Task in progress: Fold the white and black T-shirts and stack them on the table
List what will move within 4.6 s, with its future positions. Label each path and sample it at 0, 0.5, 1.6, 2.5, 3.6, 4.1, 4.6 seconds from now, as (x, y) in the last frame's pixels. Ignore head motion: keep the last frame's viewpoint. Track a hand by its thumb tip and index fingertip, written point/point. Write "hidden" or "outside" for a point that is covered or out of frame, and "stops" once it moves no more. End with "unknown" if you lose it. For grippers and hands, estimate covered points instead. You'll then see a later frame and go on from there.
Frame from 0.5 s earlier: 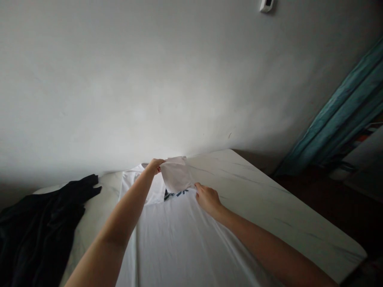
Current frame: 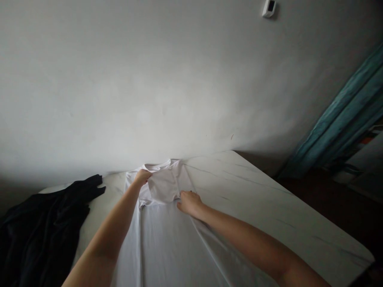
white T-shirt: (171, 227) (165, 222) (166, 226) (171, 237) (172, 258) (172, 257) (169, 261)
left hand: (154, 176)/(151, 176) (156, 180)/(154, 181) (158, 177)/(158, 170) (181, 179)/(182, 171) (193, 225)/(195, 211) outside/(220, 255) outside
right hand: (178, 201)/(180, 199) (177, 170)/(175, 165) (170, 173)/(173, 165) (184, 211)/(182, 196) (194, 236)/(191, 216) outside (223, 282)/outside

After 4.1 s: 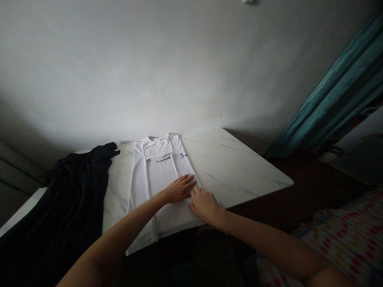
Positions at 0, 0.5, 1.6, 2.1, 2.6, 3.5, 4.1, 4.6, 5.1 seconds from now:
left hand: (192, 195)/(196, 182) (189, 220)/(197, 208) (197, 223)/(199, 215) (207, 237)/(212, 233) (184, 162)/(189, 158) (162, 165)/(166, 162) (154, 153)/(157, 153) (157, 160)/(160, 158) (156, 156)/(158, 156)
right hand: (190, 204)/(190, 195) (194, 188)/(192, 192) (203, 205)/(202, 208) (171, 162)/(174, 154) (174, 174)/(172, 164) (169, 152)/(168, 150) (163, 159)/(161, 154) (162, 150)/(162, 153) unknown

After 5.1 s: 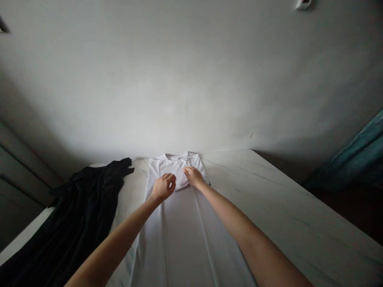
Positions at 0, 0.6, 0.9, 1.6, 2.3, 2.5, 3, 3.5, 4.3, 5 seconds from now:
white T-shirt: (181, 222) (180, 204) (180, 204) (178, 204) (181, 205) (182, 209) (184, 224) (185, 234) (184, 231) (177, 188)
left hand: (174, 181)/(176, 181) (175, 172)/(176, 164) (168, 166)/(164, 159) (154, 163)/(157, 159) (175, 171)/(176, 163) (175, 178)/(176, 170) (170, 218)/(173, 199) (177, 244)/(186, 227) outside (147, 170)/(148, 176)

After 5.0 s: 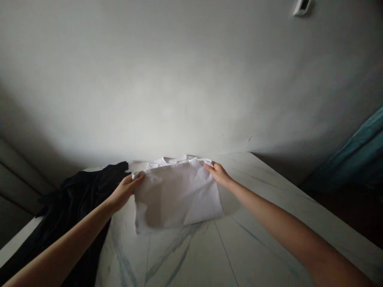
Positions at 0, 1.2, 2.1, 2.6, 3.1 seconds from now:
white T-shirt: (177, 195) (177, 185) stops
left hand: (145, 176)/(146, 182) (166, 164)/(167, 159) (154, 162)/(152, 162) (156, 161)/(152, 161) (154, 155)/(150, 158)
right hand: (203, 165)/(201, 167) (182, 162)/(180, 158) (194, 158)/(197, 158) stops

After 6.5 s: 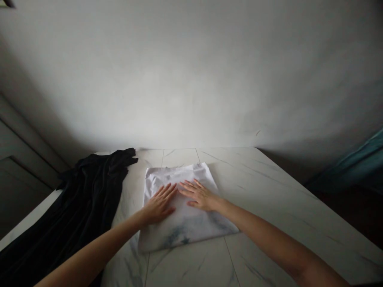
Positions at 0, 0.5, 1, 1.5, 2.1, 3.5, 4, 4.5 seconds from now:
white T-shirt: (181, 207) (181, 202) (181, 202) (181, 202) (182, 203) (179, 203) stops
left hand: (174, 208)/(179, 190) (162, 180)/(167, 171) (155, 172)/(155, 163) (160, 204)/(160, 189) (151, 225)/(151, 205) unknown
right hand: (187, 202)/(180, 190) (191, 177)/(186, 169) (194, 169)/(196, 160) (198, 189)/(202, 178) (211, 208)/(212, 192) (208, 178)/(209, 180) (236, 182)/(233, 175) (218, 164)/(218, 163)

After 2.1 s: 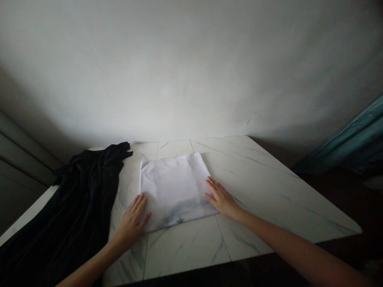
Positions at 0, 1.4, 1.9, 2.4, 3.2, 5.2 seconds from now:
white T-shirt: (177, 189) (174, 190) (173, 188) (173, 189) (173, 190) (236, 167)
right hand: (204, 192)/(204, 179) (201, 166)/(202, 168) (227, 168)/(225, 162) (210, 153)/(211, 152) (178, 168)/(175, 160) (249, 142)/(249, 145)

